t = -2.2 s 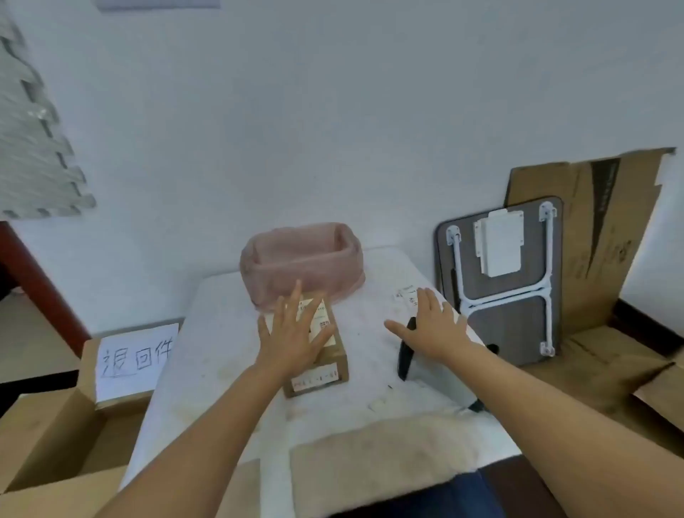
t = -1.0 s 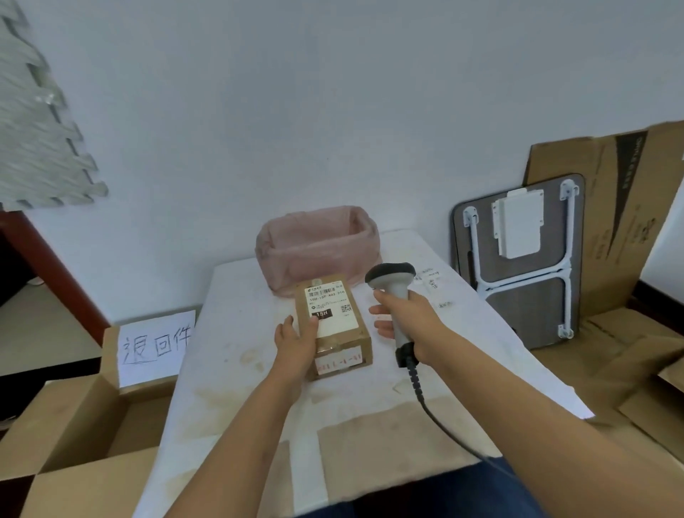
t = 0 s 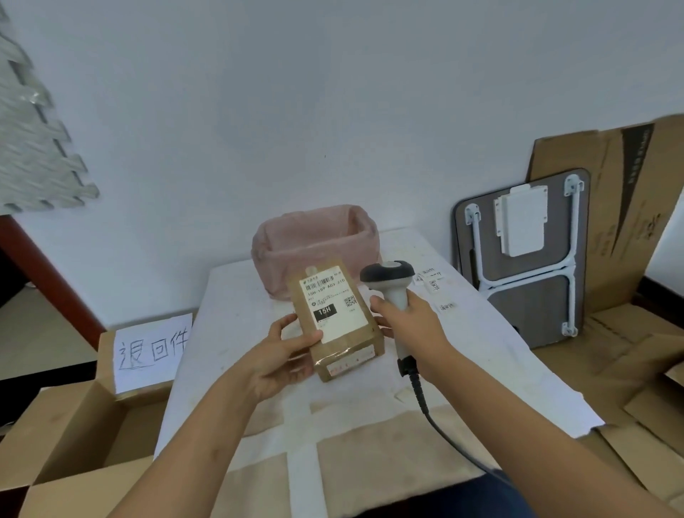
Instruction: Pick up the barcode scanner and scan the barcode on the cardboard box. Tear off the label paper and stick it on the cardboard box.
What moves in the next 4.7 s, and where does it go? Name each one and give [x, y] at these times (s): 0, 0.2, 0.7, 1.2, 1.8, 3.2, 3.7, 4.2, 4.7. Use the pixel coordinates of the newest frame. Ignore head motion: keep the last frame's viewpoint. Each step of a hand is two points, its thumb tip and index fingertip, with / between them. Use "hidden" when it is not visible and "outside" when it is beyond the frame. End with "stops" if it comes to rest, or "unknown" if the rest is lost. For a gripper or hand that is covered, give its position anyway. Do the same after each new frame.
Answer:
small cardboard parcel: [336, 318] [341, 293] [349, 293] [345, 290] [343, 289] [351, 292] [351, 291] [351, 291] [360, 327]
gray and black barcode scanner: [395, 302] [412, 287] [403, 317] [399, 336] [396, 335] [420, 320] [438, 342] stops
left hand: [324, 339]/[305, 316] [333, 328]/[307, 289] [349, 331]/[323, 289] [349, 327]/[321, 286] [347, 323]/[319, 285] [348, 326]/[320, 286] [348, 326]/[321, 285] [348, 325]/[320, 286] [352, 334]/[331, 321]
right hand: [372, 297]/[376, 305] [387, 276]/[390, 280] [378, 312]/[382, 316] [377, 335]/[380, 343] [375, 335]/[383, 348] [397, 330]/[414, 316] [432, 354]/[436, 337] [409, 367]/[433, 331] [419, 304]/[430, 304]

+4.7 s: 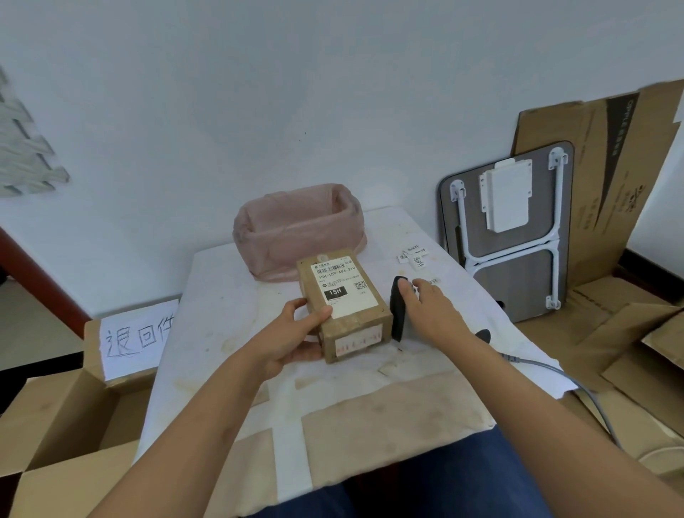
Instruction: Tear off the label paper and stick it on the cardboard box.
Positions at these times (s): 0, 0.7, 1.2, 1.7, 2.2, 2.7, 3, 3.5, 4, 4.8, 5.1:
small cardboard parcel: [343, 304] [350, 319] [353, 323] stops
gray and black barcode scanner: [421, 320] [442, 323] stops
small white label sticker: [433, 282] [433, 282] [433, 282] [429, 285] [429, 289] [391, 252] [356, 272] [330, 279] [344, 278] stops
left hand: [334, 311]/[314, 300] [323, 299]/[303, 278] [321, 272]/[317, 252] [336, 262]/[332, 244] [348, 262]/[346, 241] [369, 253]/[369, 239] [350, 274]/[353, 272] [323, 280]/[327, 278] [345, 291]/[349, 284] stops
right hand: [401, 279]/[413, 280] [458, 278]/[452, 269] [425, 281]/[436, 267] [430, 286]/[429, 282] [442, 290]/[441, 296] [398, 253]/[396, 251] [359, 273]/[356, 269] [339, 287]/[337, 291] [350, 285]/[345, 292] [353, 285]/[355, 283] [351, 288]/[353, 288]

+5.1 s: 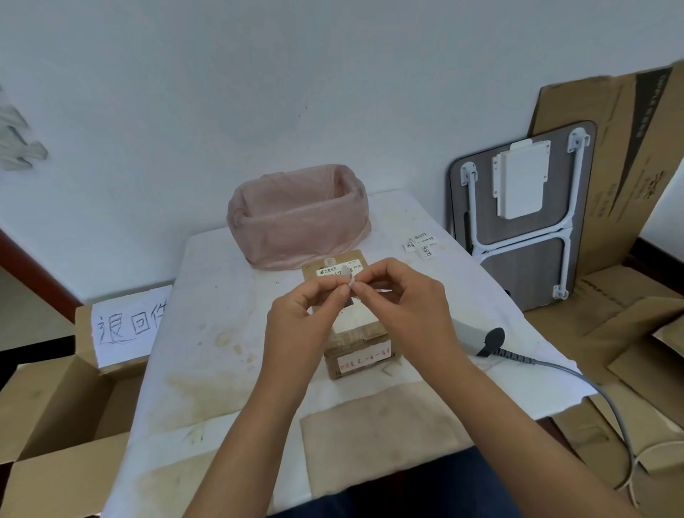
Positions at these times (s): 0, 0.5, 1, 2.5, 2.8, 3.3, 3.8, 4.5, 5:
small white label sticker: [349, 276] [351, 274] [362, 278] [364, 276] [345, 272] [276, 252] [256, 247] [284, 238] [348, 248]
white label backing paper: hidden hidden hidden [370, 280] [376, 277] [311, 193] hidden hidden hidden
left hand: [345, 288]/[352, 279] [352, 285]/[364, 282] [361, 281]/[370, 280] [354, 282]/[359, 281] [334, 279]/[344, 286] [269, 254]/[276, 258] [250, 245]/[257, 249] [277, 234]/[282, 240] [342, 255]/[341, 262]
right hand: [356, 285]/[358, 285] [359, 285]/[357, 286] [366, 284]/[366, 285] [377, 278]/[373, 278] [389, 272]/[387, 273] [326, 198]/[319, 193] [311, 199]/[309, 204] [275, 205]/[284, 214] [353, 243]/[350, 237]

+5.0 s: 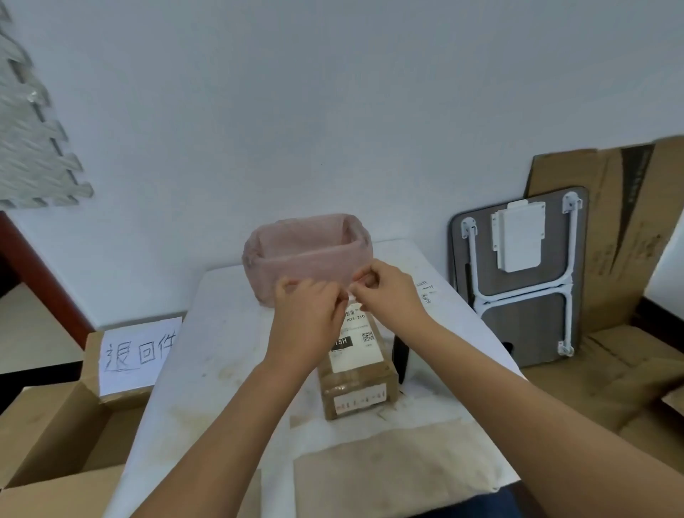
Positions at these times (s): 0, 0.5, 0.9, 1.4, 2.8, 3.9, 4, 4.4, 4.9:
small cardboard parcel: [356, 356] [356, 356] [352, 353] [348, 378] stops
small white label sticker: [349, 292] [377, 298] [379, 306] [353, 336] [345, 350] stops
left hand: [344, 297]/[342, 304] [368, 311]/[370, 313] [350, 343]/[332, 305] [344, 378]/[322, 336] [332, 340]/[328, 342] [334, 343]/[335, 340] stops
right hand: [355, 287]/[352, 281] [378, 297]/[381, 278] [394, 299]/[402, 280] [364, 327]/[369, 302] [358, 351]/[351, 335] [363, 353]/[361, 328] [363, 351]/[361, 326] [360, 353]/[361, 333] [359, 352]/[354, 346]

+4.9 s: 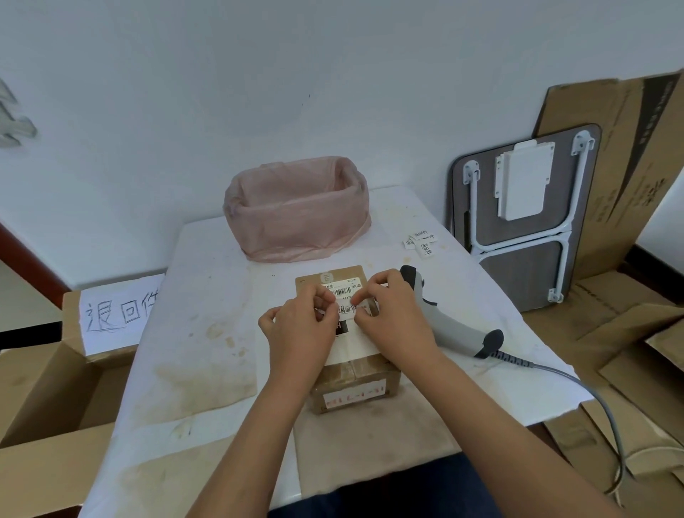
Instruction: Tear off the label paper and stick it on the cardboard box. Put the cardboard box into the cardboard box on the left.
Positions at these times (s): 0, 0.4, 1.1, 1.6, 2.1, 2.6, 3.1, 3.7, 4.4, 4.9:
small cardboard parcel: [348, 340] [348, 340] [348, 340] [348, 340] [348, 340] [348, 340] [348, 340] [343, 340] [329, 272] [70, 291]
small white label sticker: [346, 310] [347, 308] [346, 307] [347, 316] [346, 325] stops
left hand: [331, 298]/[332, 297] [326, 298]/[329, 294] [328, 305]/[340, 295] [340, 320]/[349, 310] [327, 327]/[334, 316] [327, 323]/[333, 312] [321, 331]/[334, 316] [325, 330]/[326, 299] [317, 321]/[277, 231] [81, 343]/[7, 278]
right hand: [358, 307]/[352, 301] [363, 305]/[343, 301] [373, 304]/[355, 287] [377, 305]/[363, 287] [375, 305]/[363, 291] [377, 305]/[364, 291] [375, 308]/[359, 298] [384, 315]/[370, 317] [395, 276]/[376, 279] [218, 299]/[208, 286]

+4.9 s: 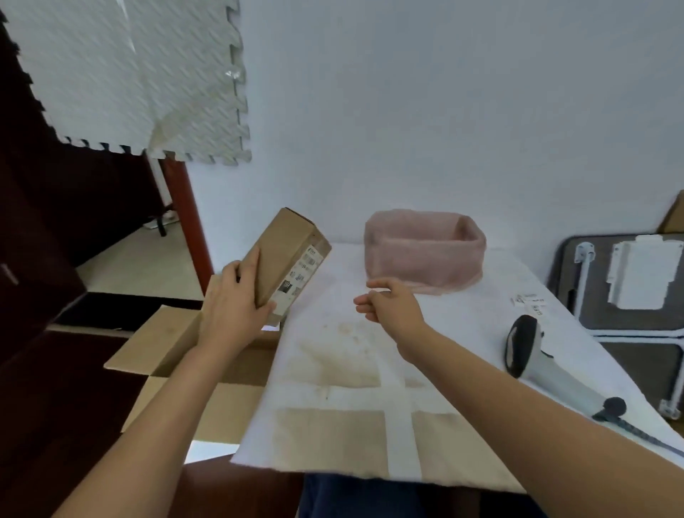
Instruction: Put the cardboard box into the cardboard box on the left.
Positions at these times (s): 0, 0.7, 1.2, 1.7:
small cardboard parcel: [286, 265] [246, 347] [254, 362] [257, 359]
left hand: [274, 304]/[253, 247] [243, 342]/[237, 346] [234, 373]/[241, 367] [252, 349]/[251, 339]
right hand: [376, 298]/[368, 287] [302, 290]/[290, 286] [293, 292]/[281, 290] [306, 287]/[295, 283]

